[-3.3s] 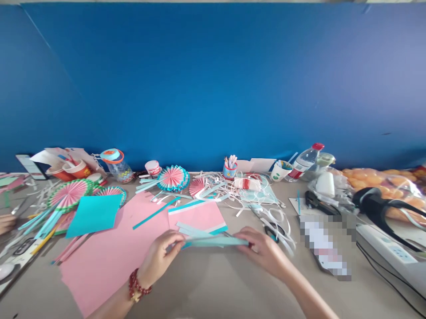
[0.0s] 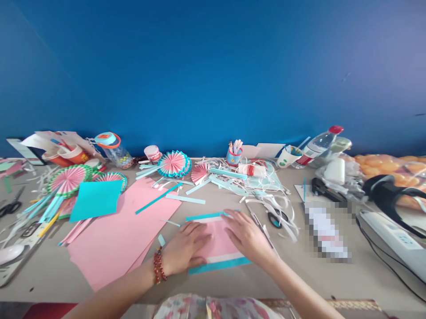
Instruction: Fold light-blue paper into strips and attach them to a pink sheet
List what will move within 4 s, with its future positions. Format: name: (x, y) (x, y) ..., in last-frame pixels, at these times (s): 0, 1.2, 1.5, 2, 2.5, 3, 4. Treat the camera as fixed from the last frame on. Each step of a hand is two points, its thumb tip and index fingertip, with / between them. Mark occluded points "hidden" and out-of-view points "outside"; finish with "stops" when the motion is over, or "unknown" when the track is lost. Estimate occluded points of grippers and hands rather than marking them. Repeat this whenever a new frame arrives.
left hand: (209, 262)/(213, 238) (190, 223)/(189, 227) (191, 224)/(192, 229) (192, 226)/(192, 232) stops
right hand: (235, 223)/(226, 213) (205, 213)/(203, 216) (197, 222)/(197, 222) (197, 225)/(196, 226) (197, 225)/(197, 228) stops

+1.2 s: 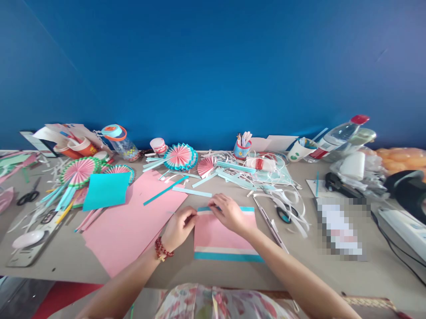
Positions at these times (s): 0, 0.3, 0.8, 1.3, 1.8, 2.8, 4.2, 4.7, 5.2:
pink sheet with teal borders: (225, 234) (226, 236) (226, 236) (227, 235) (229, 235) (229, 234) (224, 219) (219, 223) (221, 229)
white tape backing strip: (225, 214) (226, 212) (223, 210) (223, 209) (223, 209) (221, 208) (249, 190) (338, 178) hidden
left hand: (196, 216)/(195, 219) (197, 216)/(198, 221) (198, 218)/(198, 224) (198, 218)/(198, 224) (197, 220)/(199, 224) (198, 218)/(197, 225) (191, 211)/(190, 219) (190, 209)/(186, 217) (194, 215)/(194, 219)
right hand: (211, 206)/(209, 208) (203, 215)/(203, 215) (203, 217)/(202, 218) (203, 217)/(204, 220) (202, 218)/(205, 222) (204, 217)/(204, 222) (265, 185)/(261, 186) (347, 169)/(342, 174) (220, 210)/(206, 195)

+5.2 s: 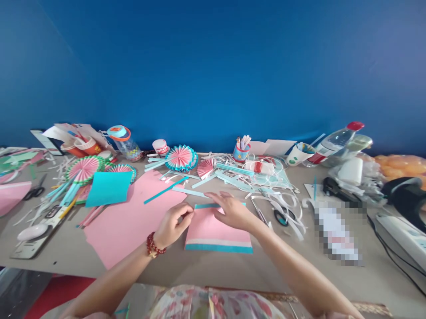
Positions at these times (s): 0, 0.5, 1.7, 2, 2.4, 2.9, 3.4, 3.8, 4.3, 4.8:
pink sheet with teal borders: (218, 229) (224, 219) (225, 217) (225, 217) (224, 217) (223, 217) (223, 217) (222, 217) (222, 216) (217, 215)
white tape backing strip: (219, 243) (219, 243) (225, 230) (226, 229) (225, 229) (225, 228) (225, 228) (225, 228) (225, 227) (244, 206)
left hand: (192, 214)/(192, 218) (196, 232)/(189, 240) (200, 237)/(198, 245) (200, 236)/(199, 245) (201, 236)/(199, 245) (201, 235)/(199, 244) (200, 238)/(199, 244) (201, 236)/(199, 245) (200, 236)/(198, 244) (190, 233)/(187, 243)
right hand: (218, 210)/(205, 196) (221, 201)/(211, 189) (202, 235)/(203, 238) (202, 235)/(204, 239) (203, 237)/(207, 241) (203, 236)/(205, 239) (203, 237)/(206, 239) (202, 239)/(206, 241) (203, 239)/(206, 240) (265, 198)/(262, 199)

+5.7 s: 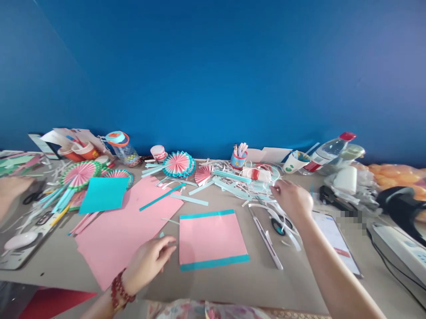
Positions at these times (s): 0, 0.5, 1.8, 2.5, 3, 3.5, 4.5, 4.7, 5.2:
light-blue paper strip: (190, 199) (188, 200) (198, 224) (196, 227) (195, 230) (202, 231) (200, 221) stops
left hand: (174, 248)/(176, 247) (173, 231)/(176, 232) (183, 225)/(182, 226) (178, 229)/(182, 222) (181, 231)/(183, 224) (184, 244)/(191, 241) (186, 245)/(191, 237) stops
right hand: (272, 187)/(274, 191) (201, 203)/(199, 201) (221, 222)/(217, 222) (215, 232)/(213, 226) (204, 230)/(200, 234) (211, 232)/(214, 237) (199, 223)/(203, 229) stops

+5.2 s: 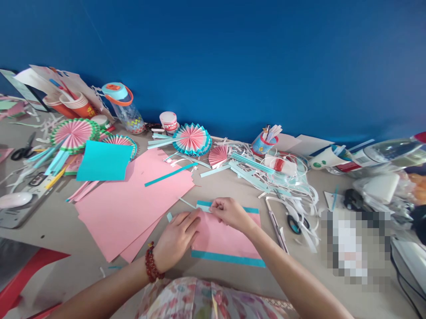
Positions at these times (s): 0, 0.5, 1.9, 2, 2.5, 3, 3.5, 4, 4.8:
light-blue paper strip: (220, 213) (220, 213) (220, 211) (220, 211) (220, 211) (221, 211) (224, 212) (227, 213) (228, 217)
left hand: (197, 230)/(203, 221) (197, 230)/(203, 220) (196, 229)/(202, 220) (196, 229)/(202, 221) (196, 229)/(203, 220) (196, 229)/(203, 220) (215, 240)/(220, 219) (214, 241)/(219, 216) (215, 244)/(219, 217)
right hand: (212, 209)/(214, 215) (212, 209)/(215, 214) (222, 210)/(224, 214) (223, 210)/(225, 214) (225, 211)/(224, 214) (225, 210)/(225, 213) (224, 209)/(223, 213) (225, 211)/(224, 211) (225, 216)/(222, 212)

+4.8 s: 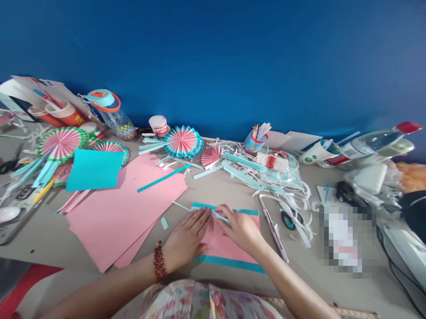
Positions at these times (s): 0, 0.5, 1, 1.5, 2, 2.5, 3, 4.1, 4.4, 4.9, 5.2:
pink sheet with teal borders: (226, 237) (225, 236) (222, 235) (222, 235) (222, 236) (221, 235) (224, 237) (225, 222) stops
light-blue paper strip: (244, 162) (244, 162) (244, 162) (244, 162) (244, 162) (244, 162) (244, 162) (238, 159) (242, 161) (237, 224) (223, 237)
light-blue paper strip: (222, 218) (222, 214) (223, 213) (223, 213) (223, 213) (223, 213) (226, 215) (226, 203) stops
left hand: (210, 246)/(213, 218) (207, 243)/(212, 219) (210, 245)/(215, 219) (209, 243)/(214, 219) (209, 245)/(214, 219) (210, 246)/(214, 218) (204, 244)/(214, 221) (179, 216)/(186, 205) (192, 216)/(200, 206) (196, 215)/(202, 206) (192, 227)/(200, 223)
right hand: (219, 217)/(216, 213) (235, 216)/(232, 214) (243, 216)/(238, 213) (242, 216)/(238, 211) (241, 215)/(239, 212) (245, 226)/(236, 215) (241, 227)/(236, 217) (244, 175)/(241, 174) (261, 162)/(258, 159) (244, 224)/(240, 225) (228, 234)/(230, 238)

